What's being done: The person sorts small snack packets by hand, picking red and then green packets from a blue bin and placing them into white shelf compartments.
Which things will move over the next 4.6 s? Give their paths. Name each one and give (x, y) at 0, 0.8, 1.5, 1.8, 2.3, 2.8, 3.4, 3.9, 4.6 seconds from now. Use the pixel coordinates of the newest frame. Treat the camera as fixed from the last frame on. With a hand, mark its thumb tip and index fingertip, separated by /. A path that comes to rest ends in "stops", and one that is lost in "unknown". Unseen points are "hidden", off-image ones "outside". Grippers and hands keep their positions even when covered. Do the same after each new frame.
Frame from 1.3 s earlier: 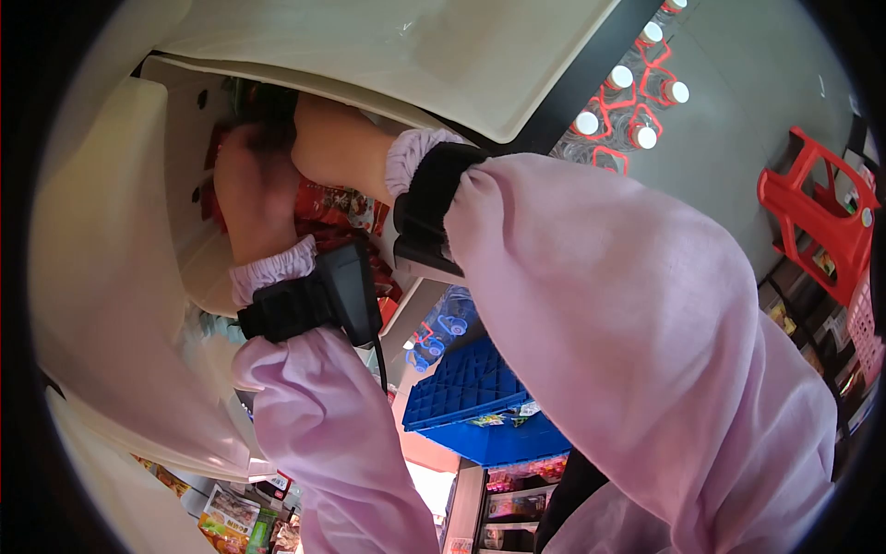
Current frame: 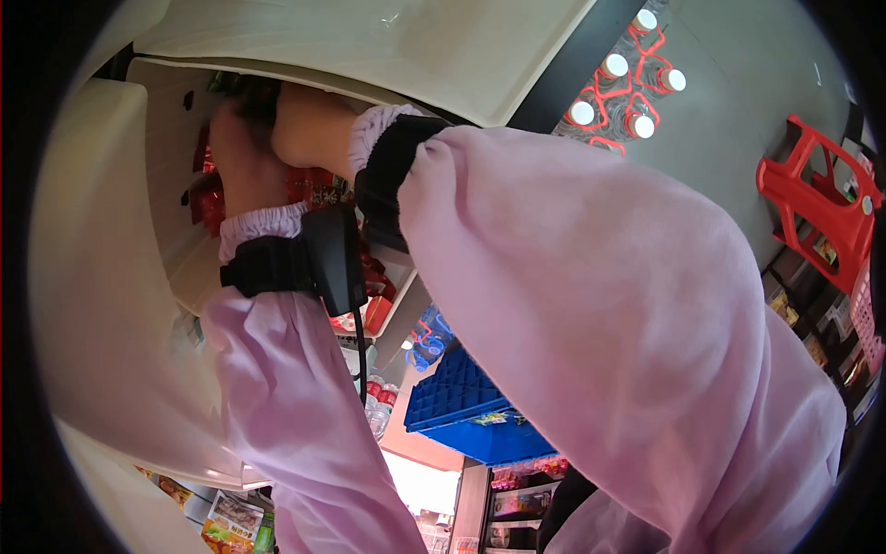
bunch of dark green snack packets: (249, 94) (229, 96) (232, 90) (251, 108) (251, 108) hidden hidden hidden hidden
left hand: (239, 96)/(252, 76) (221, 103)/(247, 83) (213, 116)/(233, 90) (237, 197)/(234, 160) (535, 402)/(523, 369) (537, 433)/(527, 416) (567, 433)/(566, 424) (560, 386)/(559, 378) (561, 379)/(563, 372)
right hand: (283, 139)/(278, 119) (280, 140)/(269, 111) (283, 143)/(262, 103) (359, 209)/(324, 148) (618, 383)/(596, 355) (564, 431)/(547, 417) (561, 424)/(557, 417) (547, 352)/(541, 348) (564, 369)/(560, 362)

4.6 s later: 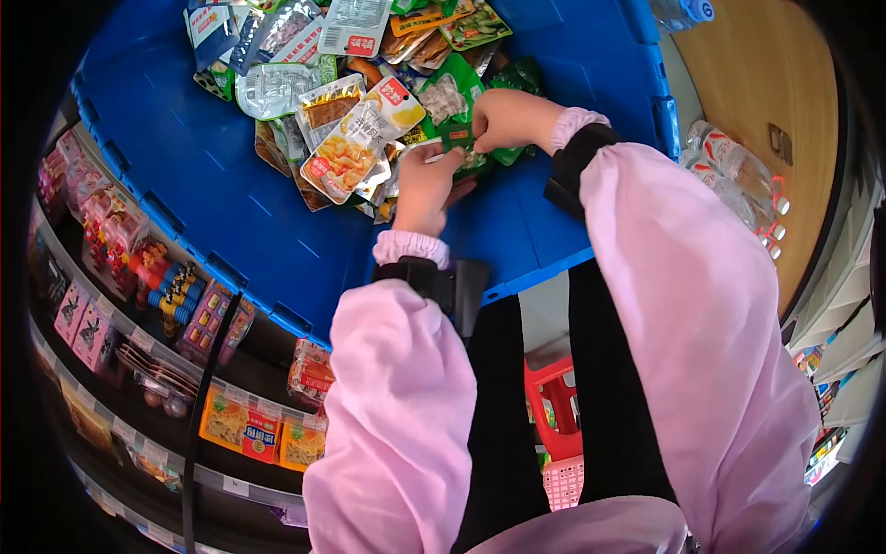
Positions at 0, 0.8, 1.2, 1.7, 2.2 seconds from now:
small dark green snack packet: (458, 144) (376, 162) (381, 153) (388, 140) (389, 149)
small dark green snack packet: hidden (478, 173) (436, 163) (416, 140) (416, 147)
left hand: (460, 148)/(456, 146) (378, 169)/(373, 156) (422, 151)/(432, 151) (401, 149)/(402, 147) (404, 154)/(407, 156)
right hand: (484, 151)/(485, 137) (507, 181)/(483, 162) (452, 178)/(418, 146) (512, 92)/(507, 80) (525, 106)/(523, 97)

